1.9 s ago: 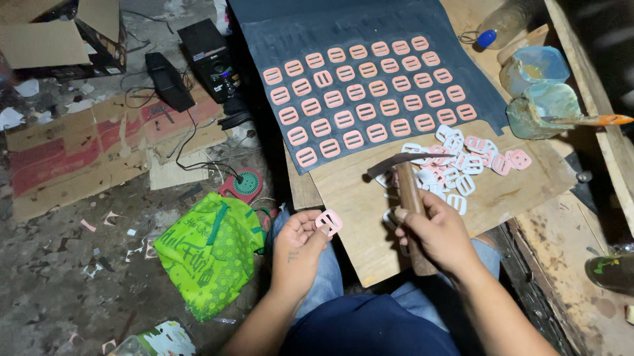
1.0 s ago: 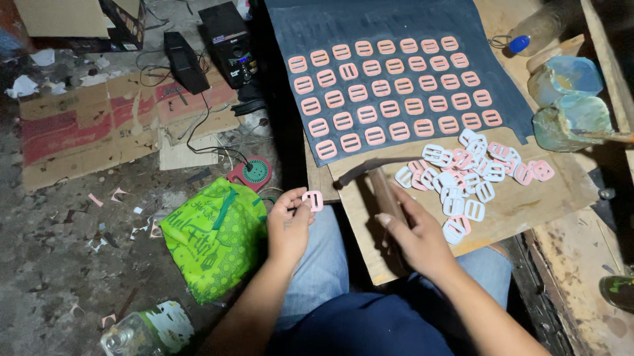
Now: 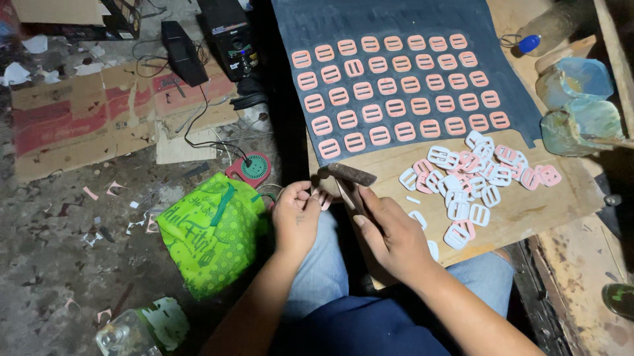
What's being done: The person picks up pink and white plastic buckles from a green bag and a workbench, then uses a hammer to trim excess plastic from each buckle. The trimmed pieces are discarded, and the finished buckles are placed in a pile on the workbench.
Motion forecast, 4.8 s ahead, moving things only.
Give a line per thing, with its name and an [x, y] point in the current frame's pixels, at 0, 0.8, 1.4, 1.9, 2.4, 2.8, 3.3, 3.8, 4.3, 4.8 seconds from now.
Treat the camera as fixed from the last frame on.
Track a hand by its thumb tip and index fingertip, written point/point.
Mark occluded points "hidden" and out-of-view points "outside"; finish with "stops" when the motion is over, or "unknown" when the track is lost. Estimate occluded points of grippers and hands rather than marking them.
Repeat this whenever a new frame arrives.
wooden-handled hammer: [352, 196] [343, 201] [378, 185] [563, 158] [473, 230] [460, 235] [440, 232] [449, 230] [414, 248] [377, 215]
pink and white buckle: [322, 198] [320, 195] [350, 207] [509, 155] [531, 179] stops
pink and white buckle: [457, 236] [457, 236] [457, 236] [457, 236] [457, 236] [431, 247] [424, 234] [414, 247] [391, 263] [313, 188]
left hand: [317, 197]/[311, 186] [317, 200]/[324, 208] [342, 219]/[345, 226] [382, 259]/[382, 250] [405, 261]/[415, 252] [408, 250]/[412, 247] [412, 240]/[416, 231] [395, 247]/[397, 242] [377, 260]/[379, 249] [307, 189]/[306, 184]
right hand: [359, 223]/[359, 187] [351, 227]/[348, 191] [361, 218]/[368, 203] [521, 167]/[537, 163] [450, 249]/[476, 241] [432, 256]/[444, 246] [409, 253]/[415, 240] [413, 251]/[419, 235] [389, 271]/[392, 253] [377, 239]/[380, 216]

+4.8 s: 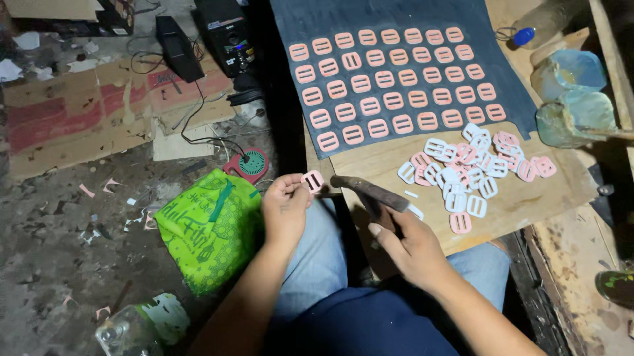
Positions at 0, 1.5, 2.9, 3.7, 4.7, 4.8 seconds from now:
wooden-handled hammer: [376, 208] [347, 189] [347, 192] [338, 191] [403, 172] [404, 177]
pink and white buckle: [313, 181] [318, 186] [317, 188] [314, 190] [285, 197] [268, 203]
left hand: [307, 184]/[306, 179] [312, 186]/[311, 184] [318, 198]/[312, 178] [310, 190]/[310, 187] [265, 199]/[270, 189] [248, 206]/[251, 198]
right hand: [377, 231]/[379, 208] [356, 210]/[355, 182] [355, 211]/[355, 181] [346, 211]/[343, 177] [432, 203]/[437, 195] [456, 225]/[452, 220]

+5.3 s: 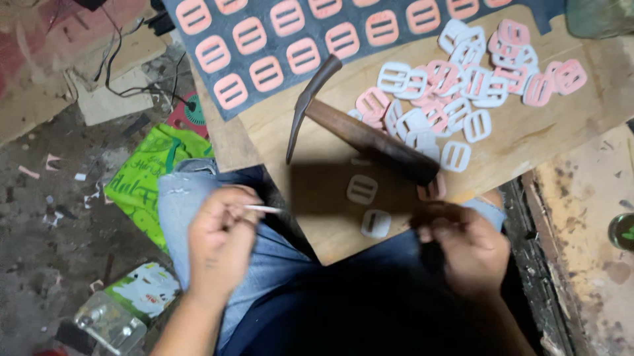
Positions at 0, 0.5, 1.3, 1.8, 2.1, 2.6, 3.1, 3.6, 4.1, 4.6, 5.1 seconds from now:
pink and white buckle: [262, 209] [545, 110] hidden hidden hidden hidden hidden hidden hidden hidden hidden
plywood work board: [416, 138] [416, 138] [398, 147] [402, 147] [411, 148] [410, 148] [408, 143] [414, 146] [425, 146] [440, 151] [442, 143]
dark sheet with rows of pink buckles: [317, 25] [317, 25] [317, 25] [317, 25] [317, 25] [317, 25] outside outside outside outside outside
left hand: [253, 214]/[253, 202] [289, 167]/[290, 146] [240, 110]/[243, 125] [236, 137]/[241, 125] [252, 130]/[247, 102] [217, 117]/[235, 85] [231, 105]/[239, 82] [236, 103]/[238, 77] [236, 94]/[270, 82] [276, 126]/[295, 122] [291, 125]/[298, 118]
right hand: [437, 224]/[427, 214] [545, 101]/[548, 89] [498, 99]/[516, 79] [504, 94]/[521, 74] [511, 92]/[532, 64] [524, 89]/[560, 68] [482, 158]/[469, 170] [493, 158]/[479, 171] [499, 152]/[482, 163] [500, 142]/[476, 155] [494, 138]/[468, 136]

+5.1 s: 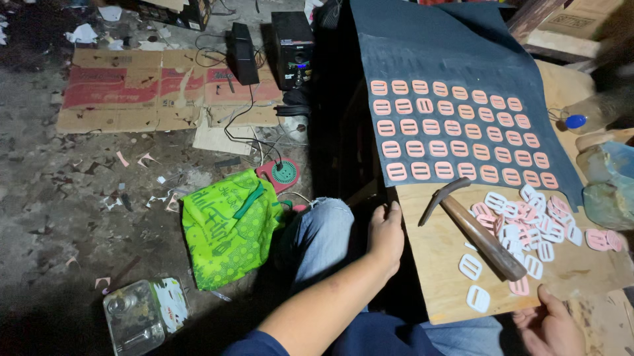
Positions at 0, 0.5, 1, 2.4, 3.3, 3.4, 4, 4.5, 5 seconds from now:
pink and white buckle: [533, 267] [533, 267] [533, 267] [533, 267] [519, 266] [527, 265] [479, 279] [596, 246] [596, 248]
pink buckle: [519, 286] [519, 286] [519, 286] [519, 286] [519, 286] [519, 286] [519, 286] [519, 286] [497, 283]
left hand: [395, 202]/[393, 200] [389, 200]/[379, 195] [365, 111]/[374, 120] [382, 204]/[373, 180] [371, 204]/[357, 187] [372, 206]/[356, 188] [442, 268]/[444, 266] [429, 266]/[423, 253] [436, 282]/[438, 261]
right hand: [539, 264]/[518, 258] [528, 273]/[508, 271] [524, 278]/[507, 264] [508, 285]/[493, 286] [494, 270]/[513, 269] [503, 268]/[516, 263] [460, 297]/[471, 292] [567, 250]/[579, 251] [473, 287]/[490, 287]

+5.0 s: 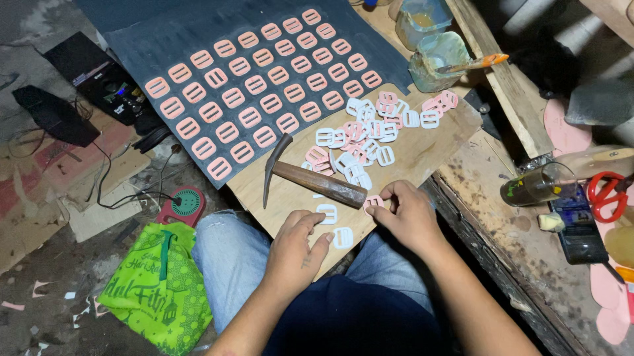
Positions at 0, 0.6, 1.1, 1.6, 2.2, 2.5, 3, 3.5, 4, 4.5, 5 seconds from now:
wooden-handled hammer: [309, 180] [309, 180] [309, 180] [309, 180] [309, 180] [310, 179] [299, 166] [283, 193] [275, 186] [324, 216] [341, 247]
pink buckle: [373, 204] [422, 125] stops
pink and white buckle: [327, 214] [330, 216] [322, 212] [339, 229] [335, 220] [304, 211] [254, 193] [261, 191] [259, 188] [254, 193] [250, 194]
left hand: [329, 237]/[323, 217] [320, 231]/[328, 209] [314, 217]/[316, 209] [330, 230]/[339, 232] [331, 236]/[333, 219] [296, 222]/[298, 213] [252, 200]/[253, 197] [257, 194]/[248, 194] [256, 188]/[246, 193] [254, 198]/[248, 192] [248, 199]/[247, 190]
right hand: [373, 209]/[386, 199] [407, 175]/[407, 173] [344, 250]/[346, 226] [352, 229]/[349, 221] [344, 245]/[339, 230] [346, 216]/[342, 196] [317, 183]/[314, 160] [294, 211]/[283, 187] [292, 204]/[283, 179] [330, 231]/[332, 209] [356, 252]/[346, 236]

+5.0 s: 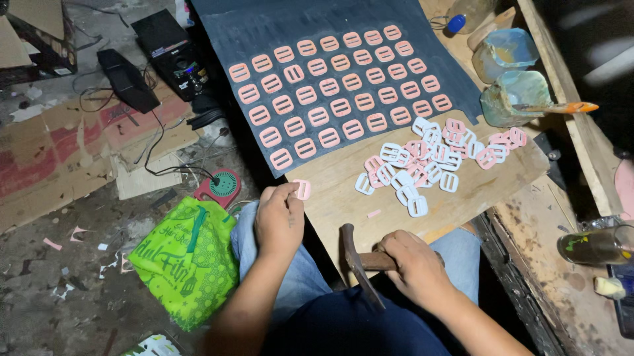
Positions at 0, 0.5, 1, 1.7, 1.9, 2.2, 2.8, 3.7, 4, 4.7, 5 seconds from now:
wooden-handled hammer: [374, 261] [411, 175] [320, 196] [367, 223] [365, 218] [360, 212] [370, 217] stops
pink and white buckle: [301, 189] [299, 191] [297, 196] [287, 196] [292, 199] stops
long wooden plank: [567, 94] [567, 94] [567, 94] [567, 94] [567, 94] [567, 94] [553, 76] [586, 63] [592, 61] [605, 92] [628, 93]
left hand: [295, 194]/[296, 184] [299, 196]/[290, 186] [299, 196]/[296, 192] [286, 199]/[285, 199] [290, 203]/[290, 205] [293, 203]/[290, 202] [297, 200]/[295, 202] [298, 204]/[297, 207] [298, 206]/[297, 209] [295, 202]/[292, 204] [296, 200]/[293, 202]
right hand: [388, 270]/[383, 251] [404, 184]/[413, 166] [326, 211]/[320, 186] [366, 237]/[369, 208] [357, 231]/[358, 204] [351, 225]/[354, 200] [547, 185]/[582, 173] [629, 160]/outside [632, 152]/outside outside outside

